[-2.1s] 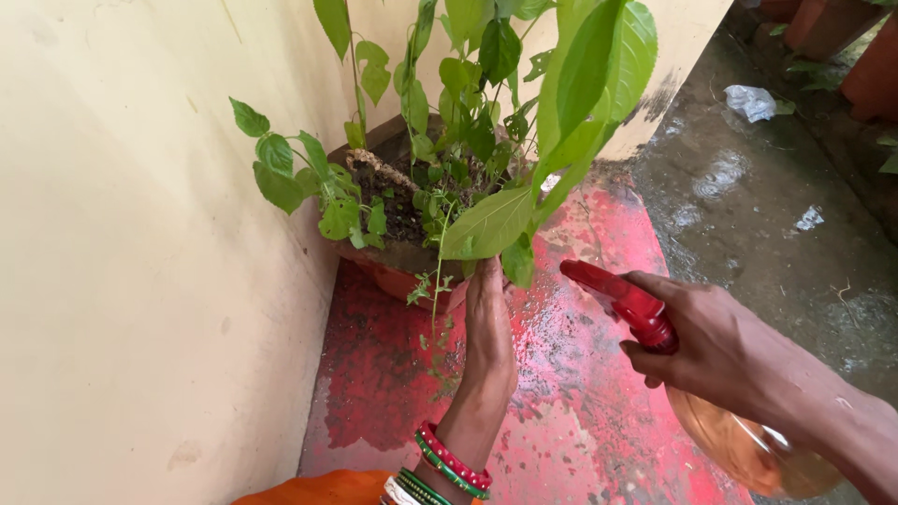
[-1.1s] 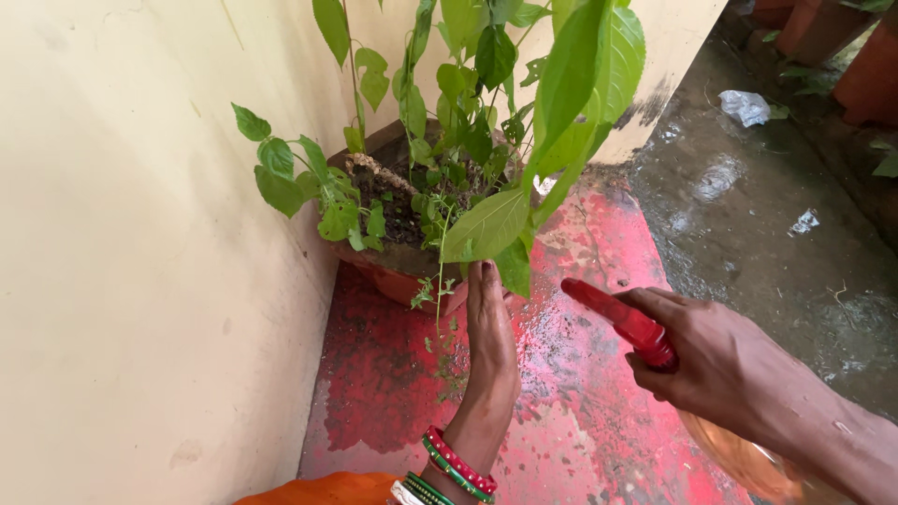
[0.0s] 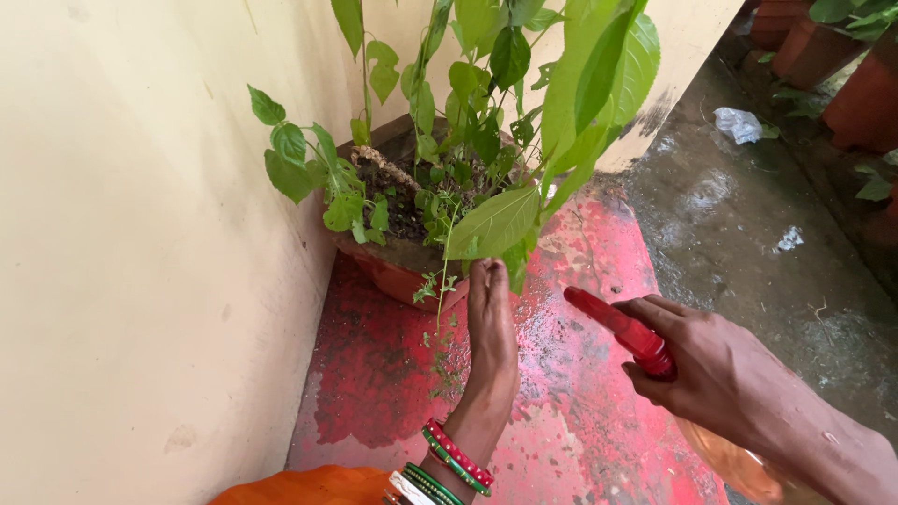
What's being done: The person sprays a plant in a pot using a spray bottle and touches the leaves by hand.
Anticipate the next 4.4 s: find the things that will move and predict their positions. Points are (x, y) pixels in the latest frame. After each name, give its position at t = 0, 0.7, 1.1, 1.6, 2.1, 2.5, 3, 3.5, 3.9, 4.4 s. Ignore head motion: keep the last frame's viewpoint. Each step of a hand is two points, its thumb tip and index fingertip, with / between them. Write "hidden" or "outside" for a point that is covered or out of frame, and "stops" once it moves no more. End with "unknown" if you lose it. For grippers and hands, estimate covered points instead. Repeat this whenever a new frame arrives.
orange spray bottle with red trigger head: (655, 361) (650, 355) (648, 354) (635, 353) (634, 353) (629, 350) stops
left hand: (494, 263)/(498, 254) (472, 267)/(444, 244) (459, 262)/(468, 245) (460, 265)/(460, 249) (456, 263)/(462, 250) (456, 265)/(456, 249) (458, 264)/(468, 255) stops
right hand: (628, 372)/(616, 309) (612, 368)/(611, 309) (613, 368)/(607, 304) (607, 363)/(597, 304) (600, 360)/(597, 298) (599, 364)/(593, 299) (601, 362)/(595, 304) (597, 361)/(593, 302) (591, 361)/(591, 302) (599, 359)/(593, 305)

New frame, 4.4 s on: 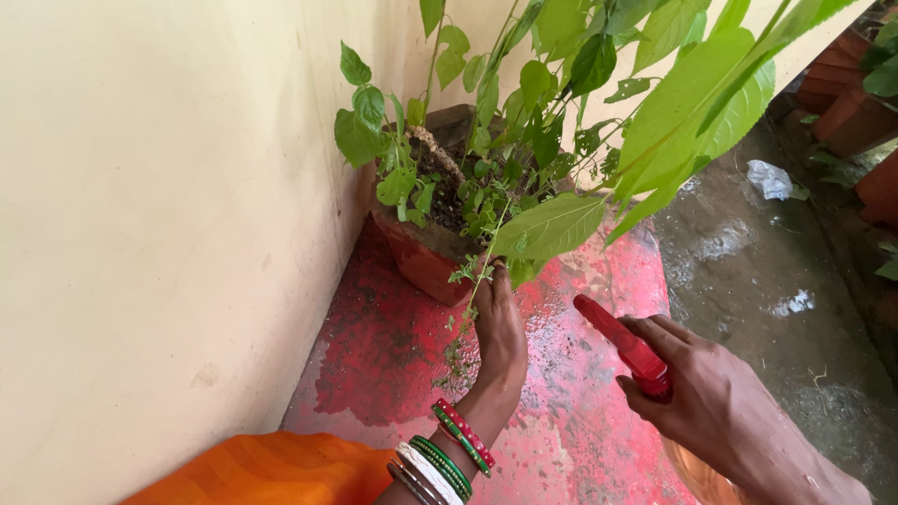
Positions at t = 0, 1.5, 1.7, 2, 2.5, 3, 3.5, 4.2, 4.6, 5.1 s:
orange spray bottle with red trigger head: (652, 380) (655, 383) (654, 382) (653, 385) (656, 382) (676, 374) (711, 395) (642, 438) (604, 416) (566, 360)
left hand: (495, 264)/(498, 261) (498, 264)/(496, 259) (498, 265)/(498, 261) (498, 265)/(497, 261) (515, 281)/(526, 279) (584, 353)/(580, 366) (510, 273)/(482, 287) (498, 290)/(496, 286) (469, 288)/(468, 292) (401, 233)/(402, 234)
right hand: (623, 383)/(625, 330) (631, 388)/(631, 340) (623, 383)/(626, 330) (633, 387)/(629, 339) (628, 384)/(629, 330) (638, 375)/(644, 320) (654, 410)/(668, 320) (593, 453)/(593, 380) (561, 432)/(557, 359) (522, 370)/(533, 302)

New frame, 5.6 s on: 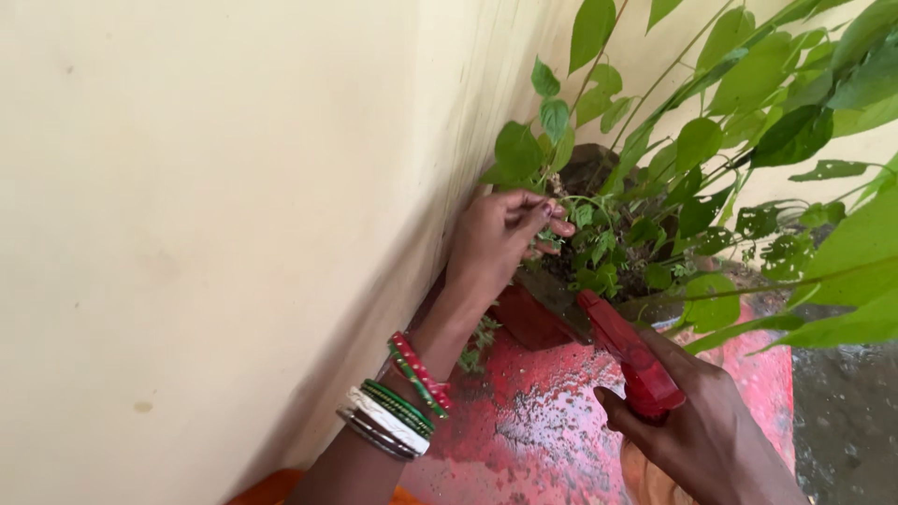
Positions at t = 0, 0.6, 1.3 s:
left hand: (550, 204)/(561, 209) (528, 210)/(554, 216) (530, 213)/(557, 216)
right hand: (604, 405)/(626, 325) (596, 391)/(618, 323) (618, 397)/(644, 326)

